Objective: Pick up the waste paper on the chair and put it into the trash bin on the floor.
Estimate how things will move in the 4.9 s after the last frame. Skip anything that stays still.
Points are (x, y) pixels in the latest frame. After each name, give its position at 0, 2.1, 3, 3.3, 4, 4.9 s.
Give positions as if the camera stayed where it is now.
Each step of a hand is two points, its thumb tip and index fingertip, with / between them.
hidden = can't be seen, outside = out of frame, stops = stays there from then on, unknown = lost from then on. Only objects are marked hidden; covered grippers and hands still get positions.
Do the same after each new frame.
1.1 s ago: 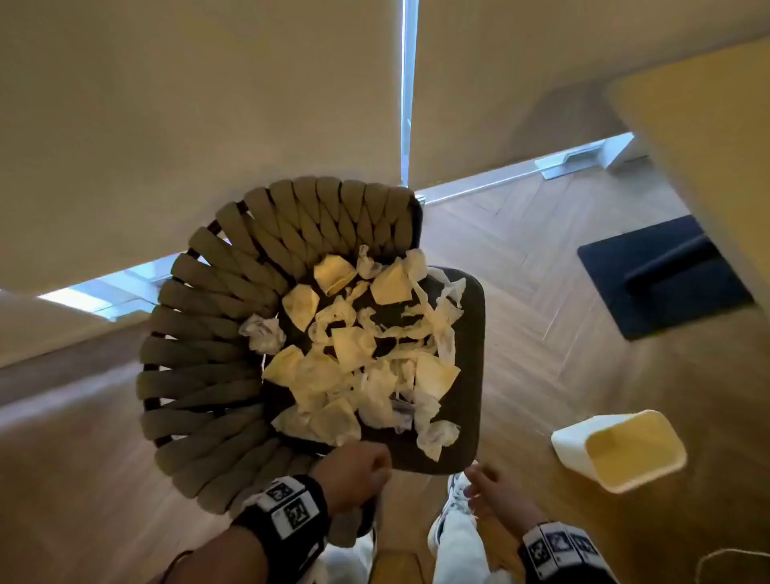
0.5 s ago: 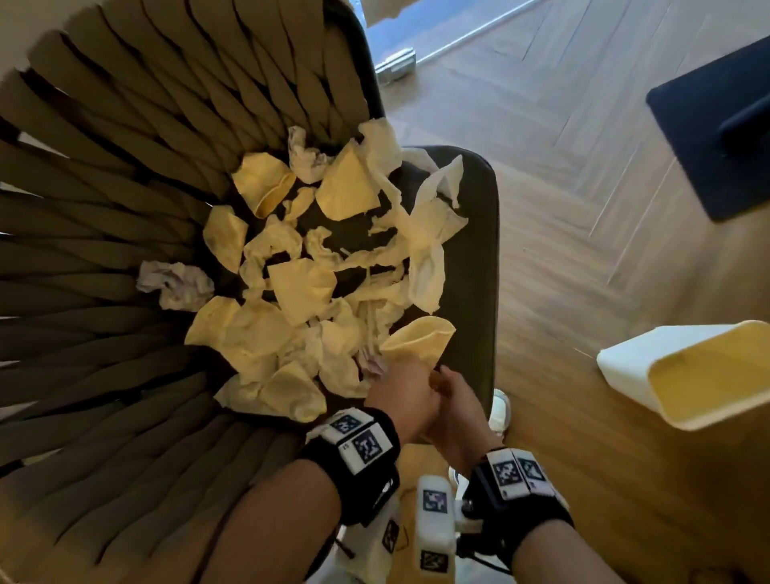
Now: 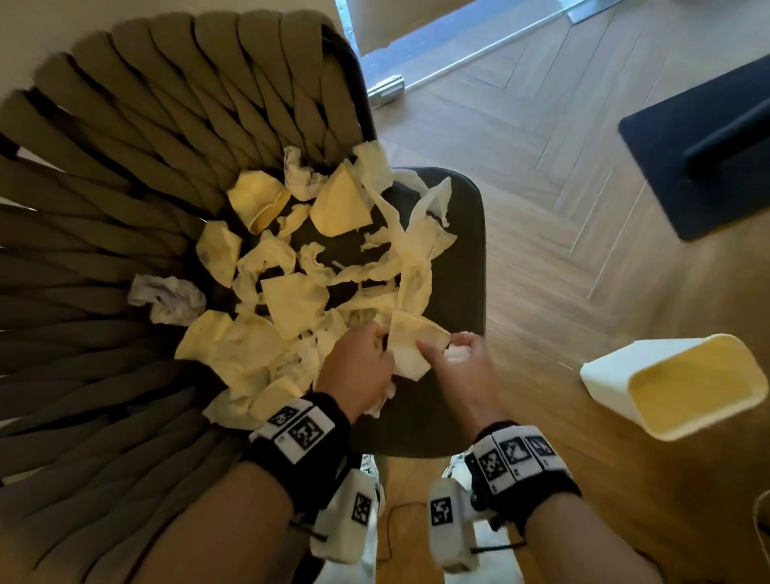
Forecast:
flattened paper cup: (415, 343) (746, 423) hidden hidden hidden hidden
bunch of torn tissue strips: (413, 250) outside hidden hidden hidden hidden
left hand: (390, 345)/(392, 327) outside (701, 387)/(697, 390) (560, 363)/(552, 366) (332, 308)/(327, 288) (355, 325)/(344, 315)
right hand: (419, 340)/(448, 338) (732, 427)/(721, 424) (707, 432)/(687, 421) (589, 374)/(576, 367) (371, 320)/(353, 291) (387, 355)/(386, 328)

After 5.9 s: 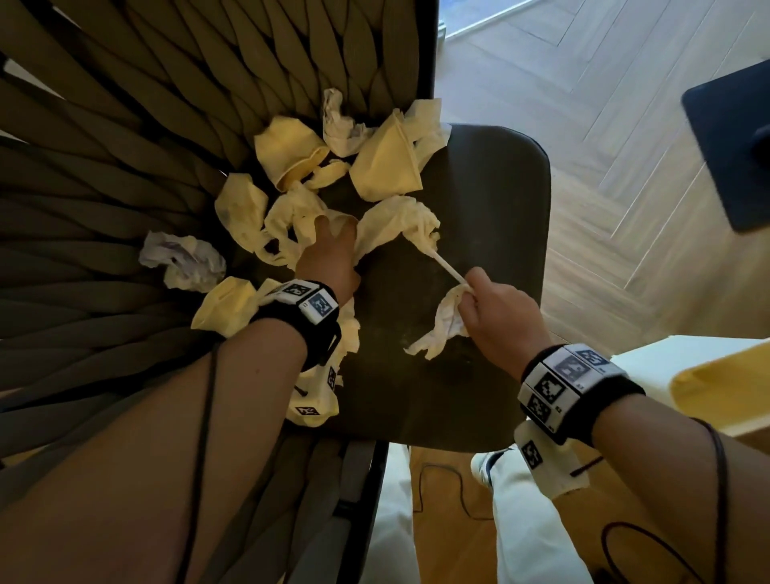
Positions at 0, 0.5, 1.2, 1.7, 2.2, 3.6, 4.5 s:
white bent straw: (448, 267) (449, 252) (739, 389) (720, 397) hidden hidden hidden
crushed paper cup with tissue: (351, 231) (359, 240) outside (767, 398) hidden hidden hidden
twisted white tissue: (440, 325) (442, 324) (728, 424) (702, 427) hidden hidden hidden
triangular flattened paper cup with tissue: (387, 160) (387, 160) (387, 160) hidden hidden (400, 242) (421, 232)
small crumpled white paper: (342, 125) (342, 125) (342, 125) (342, 125) (342, 125) (342, 125) (353, 156)
left hand: (352, 278)/(353, 226) (377, 265)/(373, 269) outside outside outside (406, 218)/(411, 206) (347, 182)/(353, 155)
right hand: (462, 287)/(464, 291) (467, 289)/(468, 299) outside/(744, 429) (735, 416)/(723, 416) (750, 425)/(726, 424) (406, 237)/(398, 169) (406, 216)/(405, 193)

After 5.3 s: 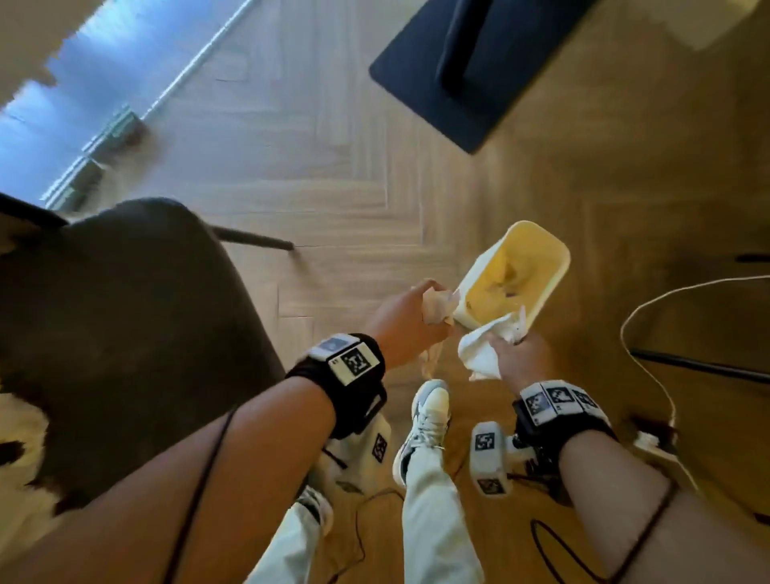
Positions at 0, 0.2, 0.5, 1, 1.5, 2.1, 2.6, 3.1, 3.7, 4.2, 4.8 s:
triangular flattened paper cup with tissue: (487, 346) (525, 319) hidden hidden hidden hidden hidden hidden hidden hidden hidden
small crumpled white paper: (438, 306) (511, 293) (526, 282) hidden hidden hidden hidden hidden hidden hidden hidden
crushed yellowish paper cup: outside outside outside outside outside outside outside outside (442, 270) (510, 266) hidden
small crushed paper cup: outside outside outside outside outside outside outside outside (422, 251) hidden hidden
crumpled paper with tissue strip: hidden hidden hidden outside outside outside outside (59, 463) (494, 307) (544, 264) hidden
left hand: (452, 328)/(448, 296) (510, 311)/(506, 284) (515, 303)/(521, 266) (387, 333)/(381, 332) outside outside outside outside (435, 279)/(419, 277) (512, 278)/(498, 277) (503, 283)/(494, 287)
right hand: (490, 332)/(500, 334) (535, 309)/(537, 314) (526, 306)/(534, 290) (416, 368)/(412, 354) (33, 472)/(12, 389) (7, 484)/(7, 468) outside (18, 457)/(63, 415) (485, 290)/(493, 295) (532, 269)/(534, 276) (518, 273)/(514, 284)

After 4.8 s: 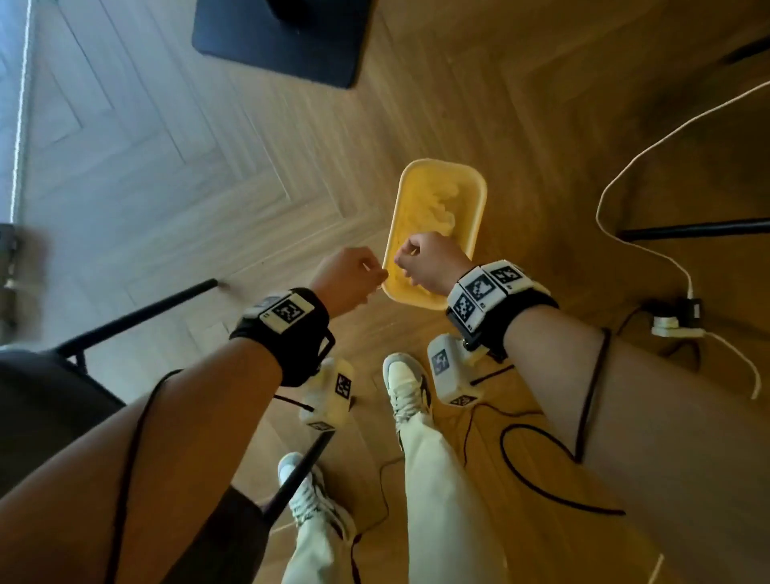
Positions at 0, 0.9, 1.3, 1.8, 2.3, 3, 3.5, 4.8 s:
purple-white crumpled paper ball: outside outside outside outside outside outside outside (86, 455)
crushed yellowish paper cup: outside outside outside outside outside outside outside (82, 539)
crumpled white tissue wad: hidden outside outside outside outside outside outside (129, 466)
crushed pale paper cup: outside outside outside outside outside outside outside (184, 447)
left hand: (384, 274)/(380, 280) outside outside outside outside outside outside (16, 490)/(21, 486)
right hand: (394, 257)/(399, 268) outside outside outside outside outside outside (194, 448)/(209, 427)

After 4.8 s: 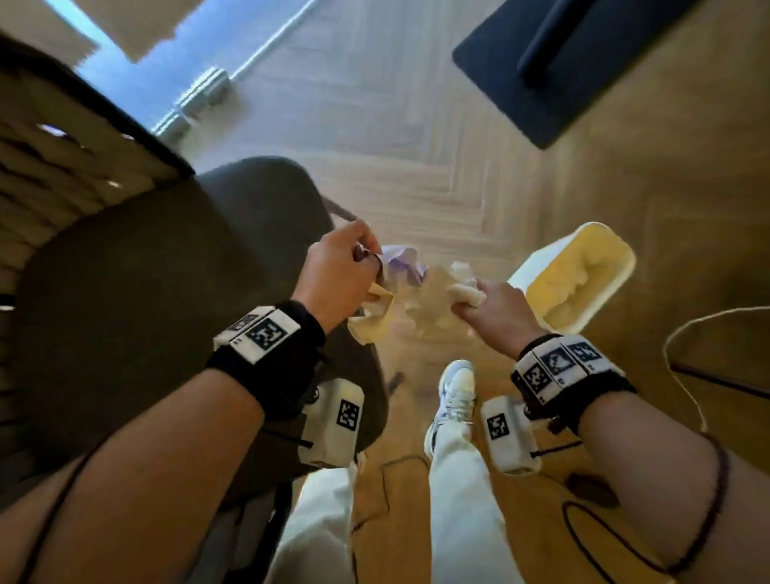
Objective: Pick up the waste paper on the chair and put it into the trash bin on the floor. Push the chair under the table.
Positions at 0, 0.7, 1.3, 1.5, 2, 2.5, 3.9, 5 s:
woven-back grey chair: (132, 307) (132, 307) (132, 307) (132, 307) (132, 307) (132, 307) (66, 379) (247, 230)
purple-white crumpled paper ball: (401, 265) (617, 270) (605, 255) (605, 255) (605, 255) hidden hidden hidden
crushed yellowish paper cup: (372, 317) (580, 281) hidden hidden hidden hidden hidden hidden
crushed pale paper cup: (433, 303) (581, 310) hidden hidden hidden hidden hidden hidden
left hand: (371, 256)/(379, 255) (618, 255)/(627, 257) (620, 286)/(634, 293) (591, 326)/(584, 336) outside outside outside outside
right hand: (451, 307)/(455, 301) (596, 300)/(597, 300) (618, 315)/(610, 319) (586, 341)/(590, 339) outside outside outside outside/(52, 461)

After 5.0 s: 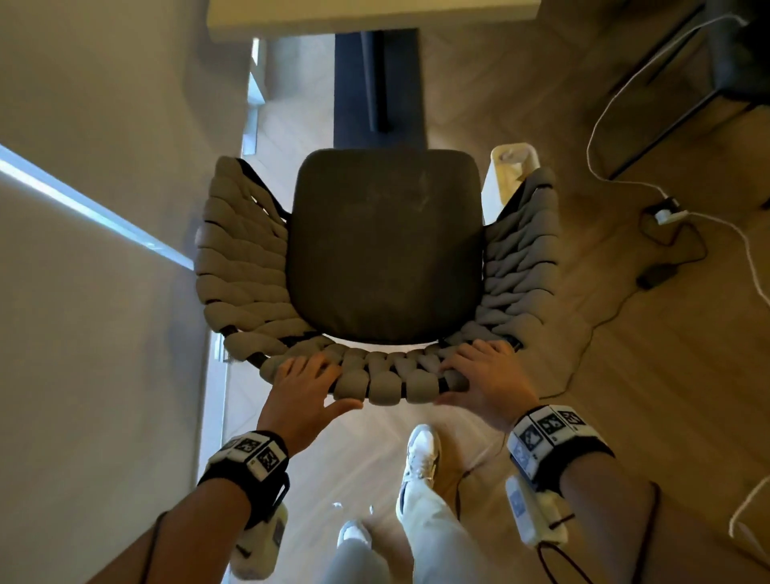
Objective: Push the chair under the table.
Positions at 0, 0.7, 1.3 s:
woven-back grey chair: (379, 271) (383, 173) (379, 157)
left hand: (362, 399)/(342, 375) (372, 235)/(356, 232) (374, 164)/(355, 182)
right hand: (433, 401)/(440, 370) (432, 231)/(438, 217) (432, 165)/(439, 159)

